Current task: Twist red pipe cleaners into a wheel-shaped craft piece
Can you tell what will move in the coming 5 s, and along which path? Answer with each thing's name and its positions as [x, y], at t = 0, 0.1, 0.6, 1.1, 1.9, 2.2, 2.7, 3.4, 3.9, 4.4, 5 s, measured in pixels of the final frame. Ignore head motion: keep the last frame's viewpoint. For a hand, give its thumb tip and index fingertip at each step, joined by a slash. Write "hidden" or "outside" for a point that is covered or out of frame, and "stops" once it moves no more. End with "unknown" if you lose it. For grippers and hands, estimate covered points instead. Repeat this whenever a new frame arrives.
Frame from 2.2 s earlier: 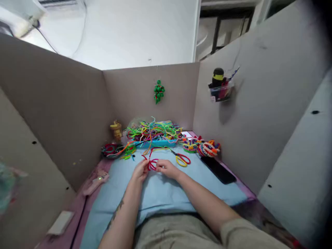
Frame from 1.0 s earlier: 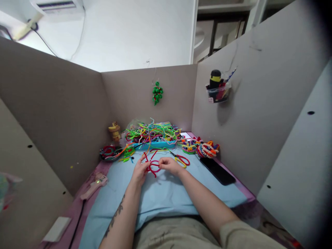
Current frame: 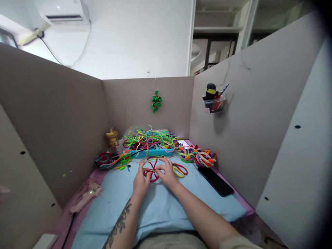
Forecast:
red pipe cleaner wheel piece: [153, 172] [153, 174] [154, 172] [156, 170] [156, 171] [156, 171] [155, 171] [147, 167] [147, 169] [148, 171] [150, 174]
left hand: [150, 173]/[146, 163] [150, 173]/[146, 163] [150, 174]/[151, 170] [152, 174]/[154, 174] [150, 172]/[151, 171] [151, 174]/[152, 176] [150, 173]/[152, 171] [147, 168]/[140, 166] [149, 169]/[141, 166] [147, 169]/[140, 167] [151, 172]/[145, 165]
right hand: [157, 170]/[155, 171] [157, 170]/[156, 171] [154, 172]/[156, 173] [155, 166]/[158, 170] [160, 165]/[161, 166] [160, 165]/[161, 167] [158, 166]/[160, 171] [149, 176]/[149, 175] [150, 177]/[149, 177] [154, 173]/[152, 171] [152, 175]/[152, 179]

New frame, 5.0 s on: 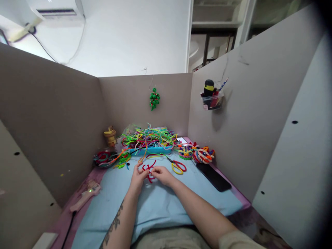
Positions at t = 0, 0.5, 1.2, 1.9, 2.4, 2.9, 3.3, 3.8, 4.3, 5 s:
red pipe cleaner wheel piece: [149, 172] [148, 172] [151, 169] [148, 169] [148, 170] [148, 170] [151, 170] [152, 172] [151, 169] [155, 180]
left hand: [150, 170]/[144, 163] [146, 169]/[143, 163] [150, 171]/[148, 162] [150, 168]/[141, 161] [147, 167]/[140, 163] [146, 167]/[138, 161] [151, 170]/[144, 160] [151, 171]/[145, 163] [149, 170]/[143, 162] [154, 175]/[154, 168]
right hand: [151, 173]/[151, 177] [154, 173]/[153, 176] [156, 170]/[154, 169] [152, 170]/[153, 173] [152, 171]/[153, 174] [155, 169]/[154, 163] [154, 169]/[153, 170] [157, 170]/[154, 171] [162, 163]/[158, 161] [158, 173]/[158, 176]

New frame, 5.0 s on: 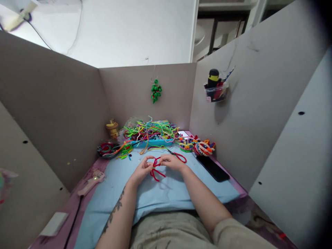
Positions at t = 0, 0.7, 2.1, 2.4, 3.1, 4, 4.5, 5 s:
red pipe cleaner wheel piece: [156, 169] [150, 159] [156, 162] [153, 157] [149, 159] [151, 158] [151, 159] [157, 167]
left hand: [155, 165]/[155, 159] [151, 161]/[145, 153] [153, 161]/[153, 162] [150, 159]/[148, 154] [146, 156]/[138, 152] [149, 157]/[143, 153] [148, 157]/[141, 154] [158, 166]/[153, 159]
right hand: [159, 163]/[158, 166] [153, 161]/[152, 159] [159, 159]/[160, 162] [159, 156]/[160, 159] [160, 154]/[158, 155] [152, 162]/[149, 163] [161, 154]/[158, 156] [158, 155]/[159, 159]

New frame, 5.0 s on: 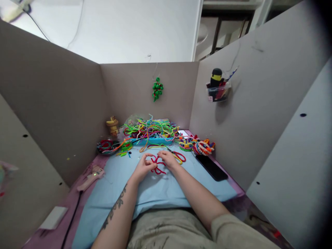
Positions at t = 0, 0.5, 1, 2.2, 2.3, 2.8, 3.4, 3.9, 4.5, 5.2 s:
red pipe cleaner wheel piece: [156, 165] [149, 157] [147, 157] [152, 157] [151, 156] [155, 155] [150, 155] [151, 153] stops
left hand: [157, 164]/[153, 157] [145, 154]/[140, 151] [143, 154]/[138, 153] [150, 159]/[149, 151] [147, 158]/[146, 150] [146, 159]/[143, 158] [149, 156]/[148, 153] [146, 153]/[145, 151] [149, 155]/[149, 153] [151, 158]/[152, 157]
right hand: [158, 154]/[158, 157] [156, 153]/[153, 155] [149, 166]/[149, 167] [155, 155]/[156, 158] [156, 155]/[157, 157] [160, 153]/[161, 155] [154, 160]/[153, 160] [156, 157]/[155, 158] [156, 157]/[155, 158] [157, 158]/[153, 155]

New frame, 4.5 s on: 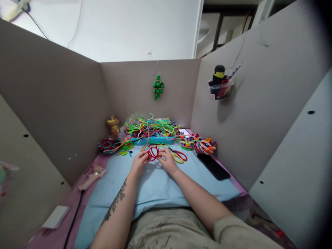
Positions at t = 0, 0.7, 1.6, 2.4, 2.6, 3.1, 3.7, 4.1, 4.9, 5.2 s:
red pipe cleaner wheel piece: [153, 153] [153, 151] [153, 152] [153, 152] [153, 152] [154, 154] [156, 153] [157, 155] [155, 159] [156, 159]
left hand: [150, 154]/[150, 152] [152, 157]/[154, 156] [153, 160]/[155, 159] [153, 160]/[155, 160] [154, 160]/[155, 160] [155, 161]/[156, 160] [154, 158]/[153, 158] stops
right hand: [157, 157]/[157, 157] [159, 157]/[155, 154] [157, 158]/[153, 157] [156, 158]/[154, 158] [157, 159]/[155, 159] [157, 158]/[155, 159] [162, 153]/[160, 146] [161, 153]/[158, 151] [157, 158]/[154, 155] [157, 157]/[155, 155]

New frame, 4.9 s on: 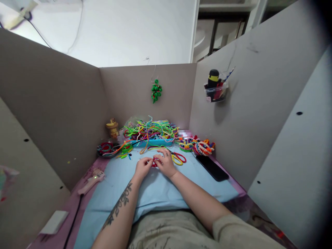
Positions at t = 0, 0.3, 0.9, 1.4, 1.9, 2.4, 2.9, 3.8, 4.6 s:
left hand: [153, 161]/[154, 162] [153, 160]/[155, 161] [154, 162]/[156, 162] [153, 160]/[155, 162] [154, 162]/[155, 163] [154, 162]/[154, 164] [154, 163]/[154, 164] [152, 161]/[153, 162] [147, 157]/[150, 156]
right hand: [157, 160]/[154, 158] [156, 160]/[154, 157] [158, 159]/[155, 159] [157, 159]/[154, 157] [156, 160]/[153, 160] [156, 160]/[155, 162] [156, 160]/[155, 162] [158, 158]/[155, 159] [160, 156]/[159, 153]

